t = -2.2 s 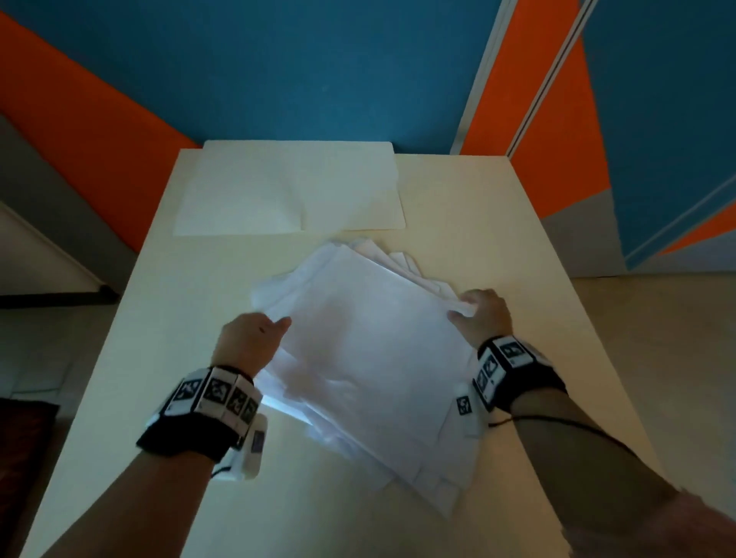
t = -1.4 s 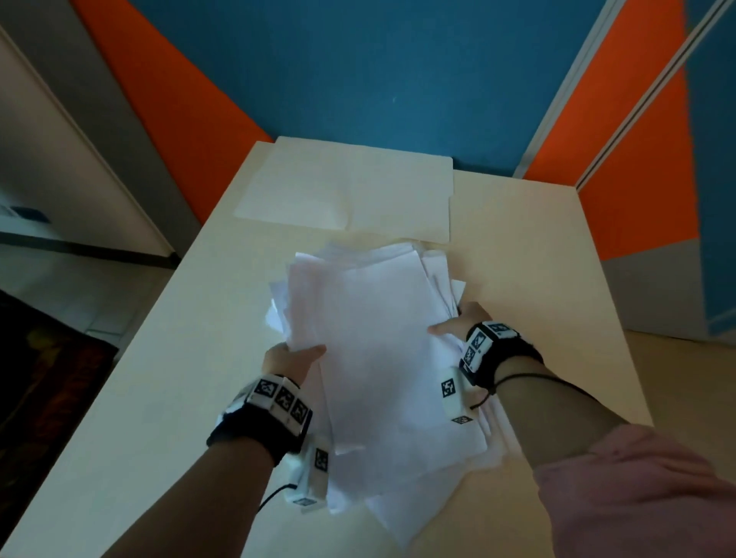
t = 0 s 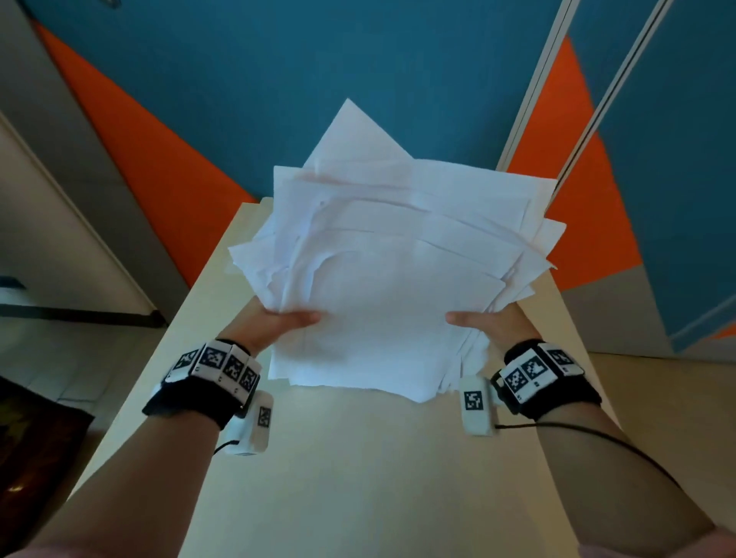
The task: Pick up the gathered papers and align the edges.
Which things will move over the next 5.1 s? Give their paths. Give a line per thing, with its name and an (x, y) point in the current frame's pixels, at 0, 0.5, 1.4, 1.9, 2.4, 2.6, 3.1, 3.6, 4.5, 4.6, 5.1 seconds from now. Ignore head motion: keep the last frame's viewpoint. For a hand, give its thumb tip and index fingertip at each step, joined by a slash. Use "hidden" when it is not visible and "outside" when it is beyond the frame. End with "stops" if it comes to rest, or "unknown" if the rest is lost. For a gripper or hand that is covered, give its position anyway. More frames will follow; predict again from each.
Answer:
stack of white papers: (389, 276) (389, 293) (387, 294) (386, 301) (376, 295) (374, 296) (375, 301) (381, 311) (373, 301) (377, 302) (368, 302)
left hand: (329, 325)/(320, 284) (328, 327)/(321, 293) (329, 341)/(315, 296) (330, 343)/(324, 298) (327, 347)/(326, 303) (328, 346)/(328, 306) (326, 347)/(327, 311) (329, 349)/(330, 307) (327, 351)/(327, 311) stops
right hand: (443, 320)/(451, 300) (488, 275)/(465, 283) (432, 336)/(443, 318) (522, 261)/(573, 232) (389, 280)/(346, 253) (367, 296)/(339, 263) (426, 221)/(407, 217) (527, 313)/(520, 306) (472, 274)/(459, 259) (460, 281)/(468, 250) (440, 229)/(426, 215)

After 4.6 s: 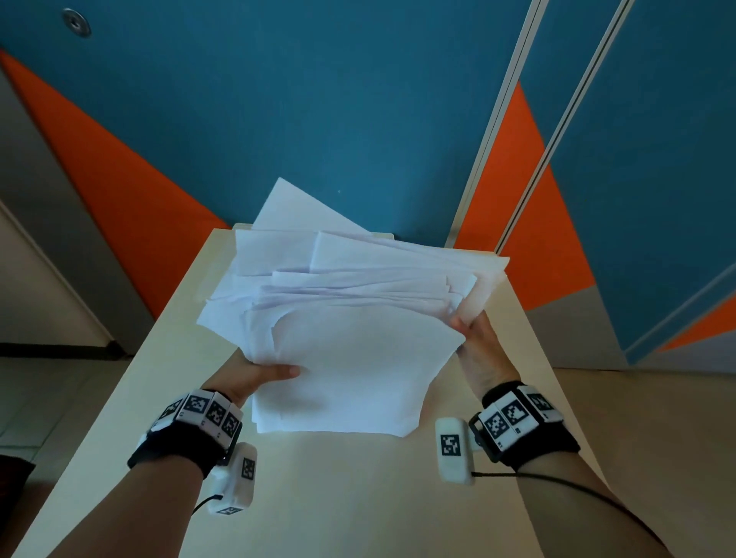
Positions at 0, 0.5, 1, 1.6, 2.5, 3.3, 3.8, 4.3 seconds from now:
stack of white papers: (354, 331) (347, 332) (341, 341) (343, 354) (351, 353) (353, 348) (355, 345) (355, 351)
left hand: (304, 384)/(301, 339) (303, 379)/(303, 344) (302, 376)/(303, 347) (306, 363)/(303, 348) (309, 380)/(306, 347) stops
right hand: (434, 309)/(440, 278) (414, 261)/(401, 248) (374, 274)/(359, 262) (338, 314)/(309, 315) (461, 297)/(446, 288) (475, 280)/(461, 280) (539, 228)/(532, 240) (502, 334)/(497, 328)

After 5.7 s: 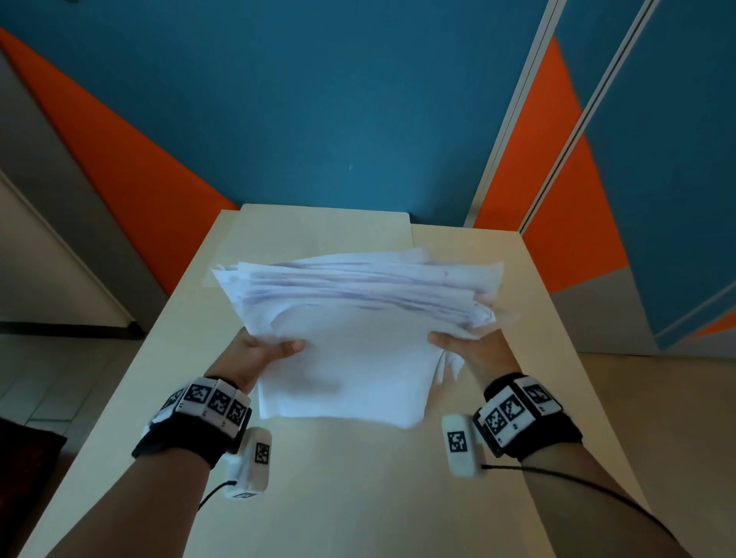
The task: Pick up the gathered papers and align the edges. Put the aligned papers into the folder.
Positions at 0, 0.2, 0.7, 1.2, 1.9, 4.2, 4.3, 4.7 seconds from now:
stack of white papers: (361, 334) (360, 306) (356, 323) (360, 331) (349, 272) (333, 368) (333, 362) (348, 362)
left hand: (309, 357)/(307, 326) (308, 343)/(303, 302) (317, 363)/(309, 314) (311, 364)/(310, 328) (309, 322)/(313, 326) unknown
right hand: (426, 338)/(433, 303) (421, 335)/(433, 301) (411, 344)/(417, 317) (478, 264)/(467, 280) (409, 352)/(413, 328) (412, 286)/(411, 293) (433, 302)/(425, 296) (494, 241)/(492, 245)

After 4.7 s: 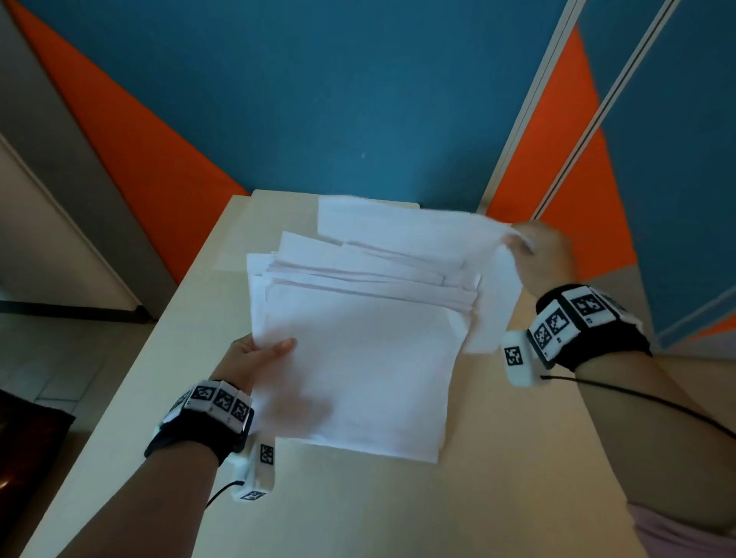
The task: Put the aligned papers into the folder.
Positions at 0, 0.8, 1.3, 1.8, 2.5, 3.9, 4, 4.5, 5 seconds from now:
stack of white papers: (362, 345) (346, 380) (359, 352) (355, 253) (358, 312) (364, 312) (360, 312) (364, 299) (377, 244)
left hand: (292, 344)/(293, 340) (279, 344)/(287, 359) (285, 363)/(292, 348) (290, 294)/(292, 292) (303, 344)/(296, 321) (279, 329)/(291, 318) (276, 331)/(288, 319) (276, 308)/(288, 311) (282, 258)/(288, 253)
right hand: (511, 230)/(508, 234) (417, 357)/(432, 344) (421, 356)/(414, 340) (436, 273)/(453, 266) (465, 244)/(468, 230) (479, 304)/(475, 311) (477, 309)/(470, 302) (460, 262)/(471, 214) (437, 286)/(464, 267)

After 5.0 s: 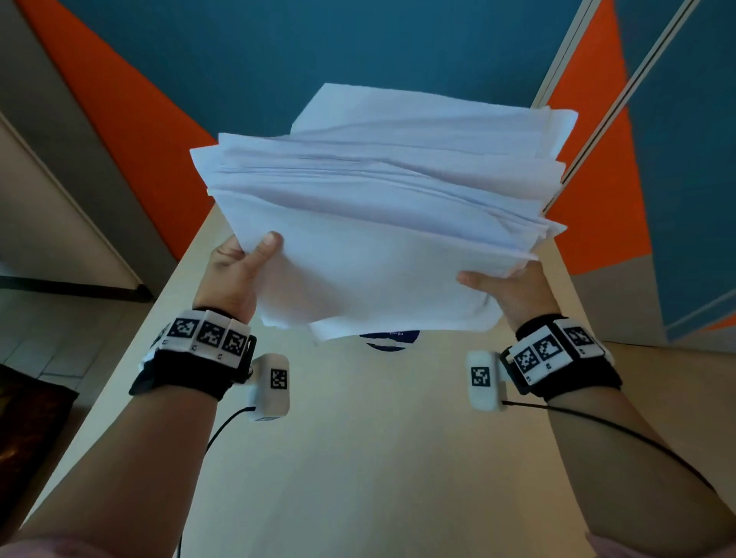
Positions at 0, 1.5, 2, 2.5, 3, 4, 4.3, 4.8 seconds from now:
stack of white papers: (385, 224) (370, 289) (367, 296) (366, 298) (364, 298) (373, 298) (382, 257) (391, 329)
left hand: (282, 237)/(289, 231) (306, 306)/(301, 273) (296, 301)/(303, 284) (293, 296)/(303, 280) (299, 289)/(303, 280) (308, 291)/(304, 297) (329, 300)/(323, 295) (349, 307)/(337, 280)
right hand: (448, 271)/(477, 252) (459, 264)/(479, 204) (535, 224)/(533, 228) (530, 285)/(525, 291) (442, 302)/(441, 279) (431, 336)/(444, 346) (454, 305)/(452, 285) (448, 311)/(450, 303)

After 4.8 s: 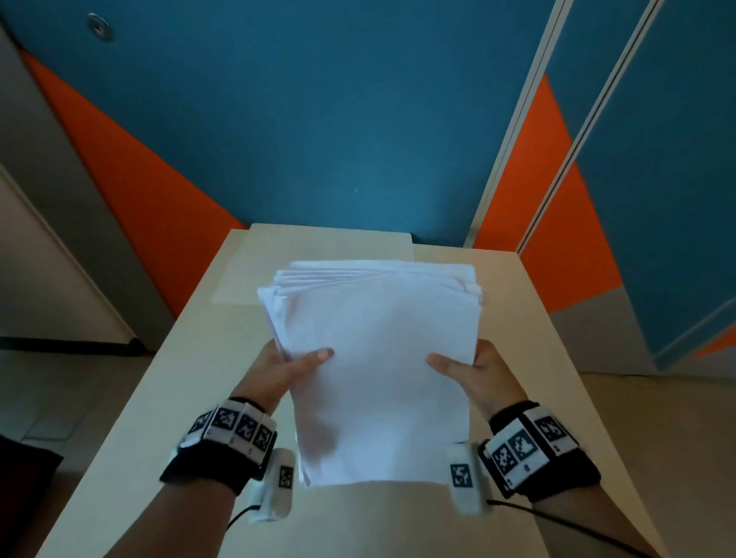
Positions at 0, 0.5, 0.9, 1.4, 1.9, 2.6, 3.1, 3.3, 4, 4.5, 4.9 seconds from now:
stack of white papers: (377, 370) (373, 336) (373, 339) (375, 347) (379, 319) (330, 300) (379, 347) (366, 369) (361, 358) stops
left hand: (338, 352)/(327, 328) (325, 324)/(305, 287) (290, 258)/(293, 296) (306, 264)/(285, 258) (314, 304)/(324, 297) (294, 329)/(300, 325) (266, 343)/(254, 305) (303, 333)/(301, 327) (263, 314)/(275, 321) (264, 305)/(268, 319) (253, 303)/(262, 340)
right hand: (428, 352)/(429, 344) (427, 320)/(446, 293) (450, 277)/(456, 315) (446, 284)/(469, 285) (425, 329)/(438, 316) (417, 367)/(431, 378) (463, 362)/(458, 321) (429, 353)/(438, 338) (463, 325)/(457, 338) (453, 320)/(468, 318) (433, 359)/(445, 325)

